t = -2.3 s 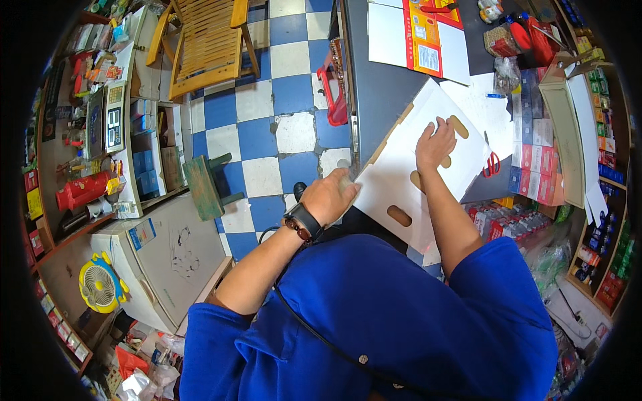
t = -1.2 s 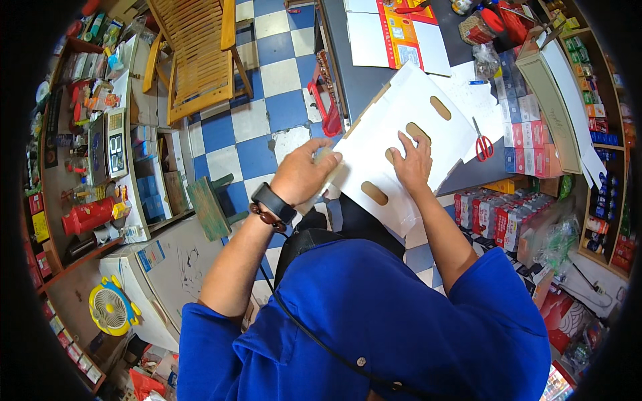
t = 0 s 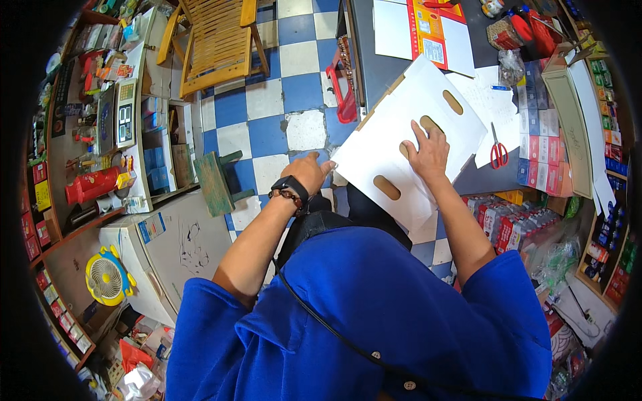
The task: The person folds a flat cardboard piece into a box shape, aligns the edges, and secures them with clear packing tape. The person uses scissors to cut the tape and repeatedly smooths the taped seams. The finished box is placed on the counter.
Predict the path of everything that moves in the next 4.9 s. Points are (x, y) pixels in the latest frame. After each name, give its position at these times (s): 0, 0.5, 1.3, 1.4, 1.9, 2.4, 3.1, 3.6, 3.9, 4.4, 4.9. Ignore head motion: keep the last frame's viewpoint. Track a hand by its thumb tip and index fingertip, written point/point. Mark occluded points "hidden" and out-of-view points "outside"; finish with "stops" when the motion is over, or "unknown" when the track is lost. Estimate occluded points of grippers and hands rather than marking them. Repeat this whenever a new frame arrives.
white folded cardboard with oval holes: (409, 142) (409, 145) (410, 150) (418, 154) (418, 154) (420, 157) (418, 154) (417, 156) (413, 158) (448, 135) (443, 129)
roll of clear packing tape: (317, 178) (318, 182) (320, 175) (323, 172) (328, 171) (328, 173) (323, 174) (322, 176) (324, 175) (295, 110) (332, 121)
left hand: (333, 161)/(314, 154) (328, 167)/(320, 163) (327, 158)/(325, 156) (331, 155)/(328, 151) (344, 156)/(335, 161) (344, 156)/(339, 158) (342, 157)/(338, 162) (340, 160)/(337, 162) (340, 160)/(338, 161) (314, 134)/(313, 123) (344, 155)/(355, 154)
right hand: (406, 142)/(414, 122) (408, 142)/(415, 122) (408, 146)/(420, 126) (413, 152)/(429, 134) (416, 109)/(429, 91) (397, 114)/(417, 97) (427, 94)/(444, 82) (435, 84)/(450, 74) (438, 85)/(455, 76) (544, 96)/(541, 87) (498, 188)/(501, 185)

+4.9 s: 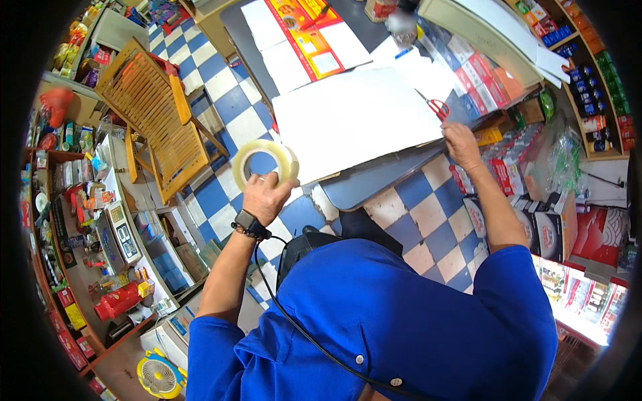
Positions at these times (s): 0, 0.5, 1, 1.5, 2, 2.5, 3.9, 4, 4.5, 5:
white folded cardboard with oval holes: (356, 120) (352, 126) stops
roll of clear packing tape: (264, 166) (281, 181) (280, 180) (282, 201) (282, 193) (269, 196) (258, 181) stops
left hand: (288, 187)/(295, 182) (297, 198)/(312, 187) (297, 202)/(310, 183) (306, 205)/(291, 184) (286, 197)/(272, 192) (281, 196)/(269, 196) (260, 175)/(257, 179) (260, 175)/(258, 178) stops
right hand: (447, 136)/(446, 131) (377, 160)/(366, 145) (354, 166)/(348, 149) (343, 177)/(327, 167) (341, 175)/(327, 167) (338, 175)/(325, 166) (308, 182)/(307, 180) (308, 181)/(308, 179) (307, 176)/(308, 175) (303, 189)/(298, 177)

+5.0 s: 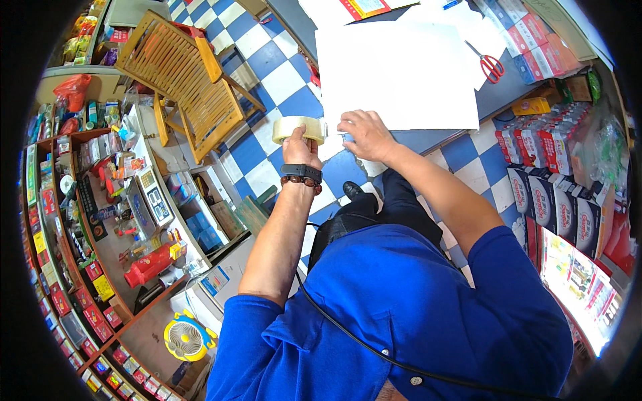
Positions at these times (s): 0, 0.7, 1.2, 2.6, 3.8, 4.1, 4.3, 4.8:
white folded cardboard with oval holes: (396, 76) (395, 76) (397, 75) (405, 81) (415, 74) (415, 74) (415, 72) (416, 65)
roll of clear packing tape: (299, 130) (300, 134) (300, 136) (305, 135) (337, 121) (336, 122) (342, 123) (361, 120)
left hand: (300, 125)/(298, 126) (319, 148)/(317, 155) (305, 157)/(317, 120) (317, 143)/(332, 122) (336, 135)/(356, 122) (337, 130)/(362, 119) (342, 132)/(376, 127) (346, 134)/(369, 124)
right hand: (346, 142)/(341, 129) (323, 145)/(318, 122) (341, 147)/(336, 123) (342, 125)/(342, 124) (396, 129)/(398, 126) (396, 123)/(398, 120) (394, 120)/(395, 117) (394, 116)/(397, 114)

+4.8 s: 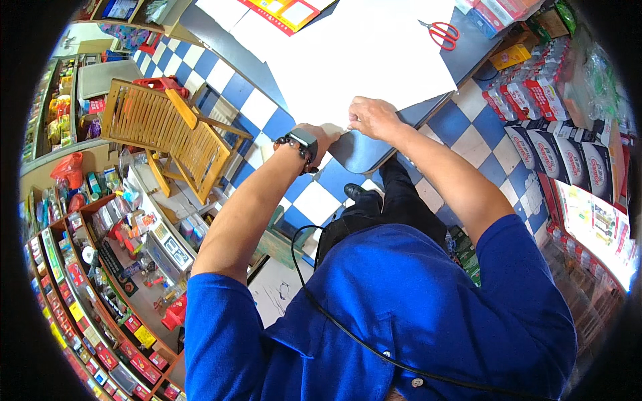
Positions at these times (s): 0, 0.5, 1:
right hand: (353, 122)/(356, 118) (386, 119)/(385, 111) (375, 121)/(374, 113)

